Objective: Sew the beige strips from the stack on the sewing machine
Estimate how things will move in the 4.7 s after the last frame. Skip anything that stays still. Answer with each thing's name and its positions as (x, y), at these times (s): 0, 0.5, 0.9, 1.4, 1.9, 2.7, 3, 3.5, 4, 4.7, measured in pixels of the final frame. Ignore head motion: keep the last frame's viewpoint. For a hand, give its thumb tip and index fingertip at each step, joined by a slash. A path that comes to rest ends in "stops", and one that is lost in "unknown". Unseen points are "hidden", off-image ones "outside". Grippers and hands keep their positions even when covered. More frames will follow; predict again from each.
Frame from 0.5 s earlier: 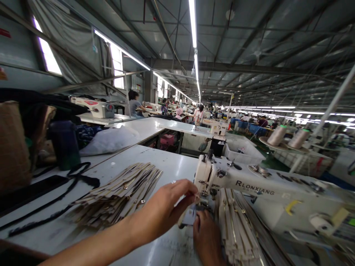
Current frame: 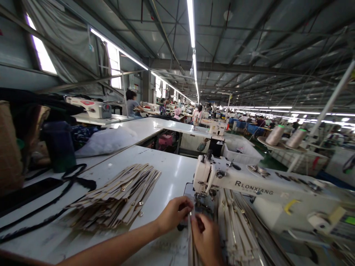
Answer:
beige zipper strip: (192, 236) (194, 237) (195, 246) (196, 251) (196, 251) (196, 253) (196, 254) (196, 255) (196, 248) (195, 246)
left hand: (192, 210)/(192, 209) (194, 212)/(196, 214) (195, 216)/(198, 216) (195, 216)/(199, 215) (195, 213)/(195, 216) (197, 209)/(199, 212) (197, 212)/(198, 213) (197, 211)/(202, 212) (197, 212)/(200, 214) (195, 214)/(197, 215)
right hand: (197, 216)/(192, 220) (199, 214)/(195, 217) (200, 215)/(196, 217) (200, 218)/(196, 216) (201, 219)/(196, 215) (201, 217)/(197, 212) (201, 216)/(197, 212) (201, 218)/(197, 215) (202, 234)/(197, 228) (203, 226)/(195, 221)

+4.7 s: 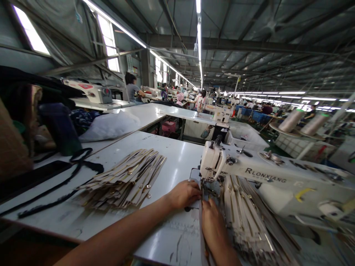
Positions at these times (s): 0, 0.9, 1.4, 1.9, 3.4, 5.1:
beige zipper strip: (201, 225) (197, 214) (197, 215) (196, 215) (135, 175) hidden
left hand: (201, 197)/(202, 198) (200, 194)/(202, 197) (200, 195)/(200, 198) (198, 194)/(197, 196) (140, 167)/(142, 167) (125, 177)/(130, 172)
right hand: (209, 208)/(201, 203) (205, 198)/(202, 193) (205, 198)/(201, 194) (202, 200)/(199, 201) (199, 203)/(192, 197) (198, 202)/(192, 198)

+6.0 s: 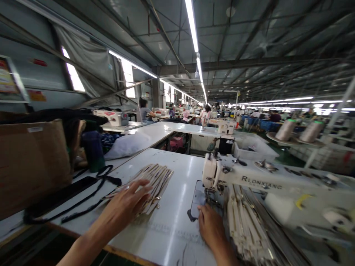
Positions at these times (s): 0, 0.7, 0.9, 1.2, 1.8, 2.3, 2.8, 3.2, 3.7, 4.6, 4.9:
beige zipper strip: hidden (281, 229) (297, 227) (290, 261) (196, 214) (199, 211) (199, 210) (199, 212) (200, 211) (199, 212) (196, 200)
left hand: (148, 195)/(153, 191) (195, 233)/(198, 234) unknown
right hand: (204, 213)/(198, 209) (298, 236)/(297, 240) (318, 245)/(314, 242) outside (204, 237)/(199, 250) (209, 224)/(205, 222) (212, 231)/(205, 223) (215, 239)/(206, 228) (214, 237)/(205, 235) (205, 223)/(207, 215) (198, 214)/(197, 207)

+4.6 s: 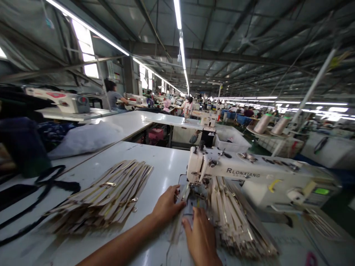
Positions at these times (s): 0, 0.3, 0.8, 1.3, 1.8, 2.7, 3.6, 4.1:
beige zipper strip: (182, 208) (178, 196) (179, 182) (180, 197) (171, 197) (181, 205) (189, 195) (189, 196)
left hand: (183, 202)/(181, 188) (181, 198)/(178, 186) (182, 187)/(179, 188) (183, 189)/(183, 197) (173, 179)/(174, 184) (182, 200)/(186, 198) (191, 192)/(190, 195) (191, 190)/(191, 193)
right hand: (189, 219)/(190, 210) (181, 211)/(180, 203) (183, 198)/(178, 199) (180, 198)/(175, 205) (173, 209)/(169, 218) (190, 213)/(185, 210) (195, 209)/(189, 205) (194, 206)/(190, 203)

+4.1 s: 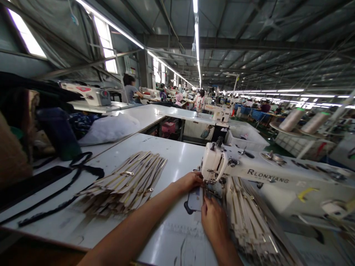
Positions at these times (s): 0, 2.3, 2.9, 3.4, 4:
right hand: (208, 203)/(203, 199) (209, 205)/(204, 201) (209, 209)/(205, 206) (209, 213)/(205, 216) (208, 210)/(205, 203)

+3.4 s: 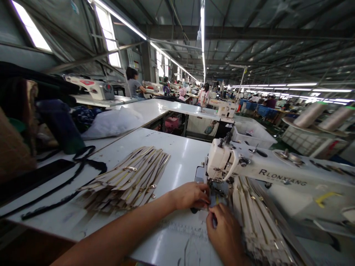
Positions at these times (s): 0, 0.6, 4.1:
right hand: (214, 213)/(210, 215) (214, 209)/(209, 201) unknown

